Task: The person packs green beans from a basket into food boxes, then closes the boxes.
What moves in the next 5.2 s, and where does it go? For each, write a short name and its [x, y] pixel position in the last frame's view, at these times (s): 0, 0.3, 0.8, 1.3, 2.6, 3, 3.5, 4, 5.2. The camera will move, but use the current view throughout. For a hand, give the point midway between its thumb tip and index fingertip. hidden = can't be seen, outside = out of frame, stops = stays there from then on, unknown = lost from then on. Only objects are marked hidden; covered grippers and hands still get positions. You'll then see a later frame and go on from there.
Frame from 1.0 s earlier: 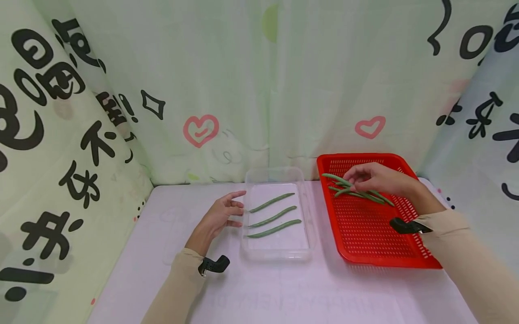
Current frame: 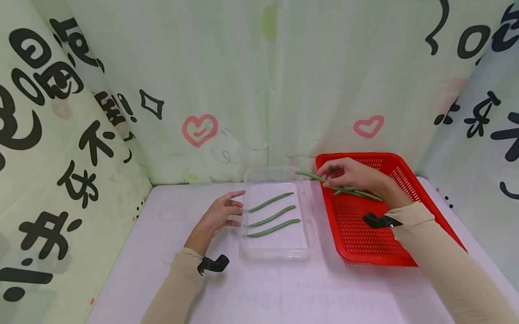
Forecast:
green bean: [321, 179] [310, 180] [290, 183] [276, 216] stops
right hand: [327, 181] [316, 181] [295, 184] [285, 183] [338, 182] [346, 184] [353, 183] [359, 186] [365, 188]

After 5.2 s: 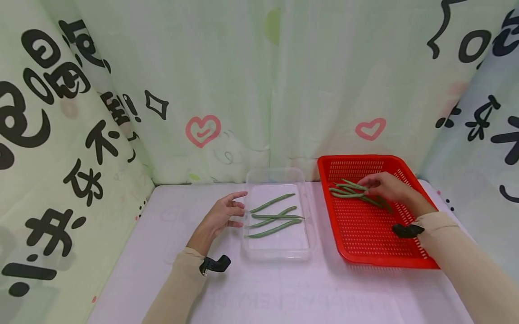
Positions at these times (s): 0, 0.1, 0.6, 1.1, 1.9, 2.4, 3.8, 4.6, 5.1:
green bean: [363, 188] [363, 186] [359, 184] [354, 178] [339, 175] [323, 176] [281, 207] stops
right hand: [365, 189] [366, 188] [361, 185] [357, 179] [343, 176] [330, 177] [300, 180] [338, 180] [350, 183]

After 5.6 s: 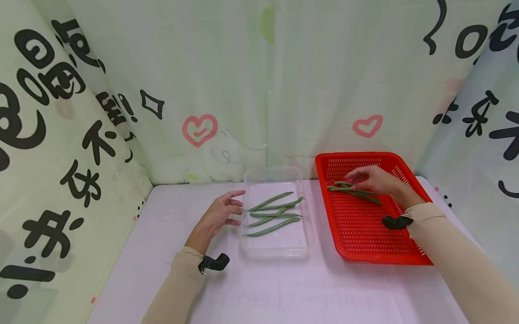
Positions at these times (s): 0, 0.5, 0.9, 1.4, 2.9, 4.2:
green bean: [353, 190] [353, 190] [353, 191] [352, 191] [348, 180] [317, 182]
right hand: [353, 183] [355, 190] [356, 192] [354, 192] [351, 182] [320, 183]

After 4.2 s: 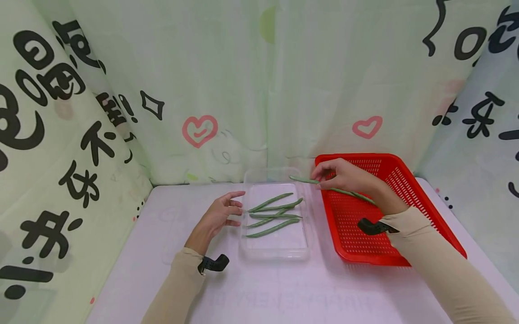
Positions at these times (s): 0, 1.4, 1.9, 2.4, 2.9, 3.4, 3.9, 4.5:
green bean: [316, 183] [272, 225] stops
right hand: [320, 184] [296, 185] [325, 179] [343, 179] [353, 182] [361, 188] [365, 191] [361, 185]

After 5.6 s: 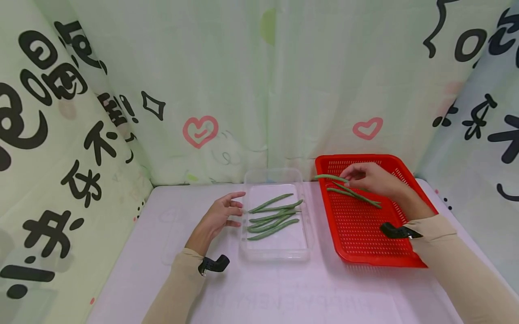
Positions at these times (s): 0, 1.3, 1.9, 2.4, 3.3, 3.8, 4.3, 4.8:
green bean: [337, 178] [286, 189] [272, 229] stops
right hand: [348, 182] [302, 191] [293, 190] [318, 184] [344, 181] [353, 185] [358, 190] [357, 192]

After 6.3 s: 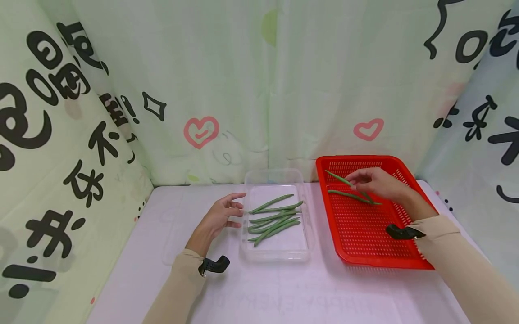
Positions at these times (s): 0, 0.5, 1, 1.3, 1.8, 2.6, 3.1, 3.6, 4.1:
green bean: [349, 184] [342, 182] [326, 183] [314, 185] [296, 188] [276, 220] stops
right hand: [354, 185] [345, 183] [329, 183] [319, 185] [300, 189] [288, 191] [315, 183] [335, 182] [346, 184]

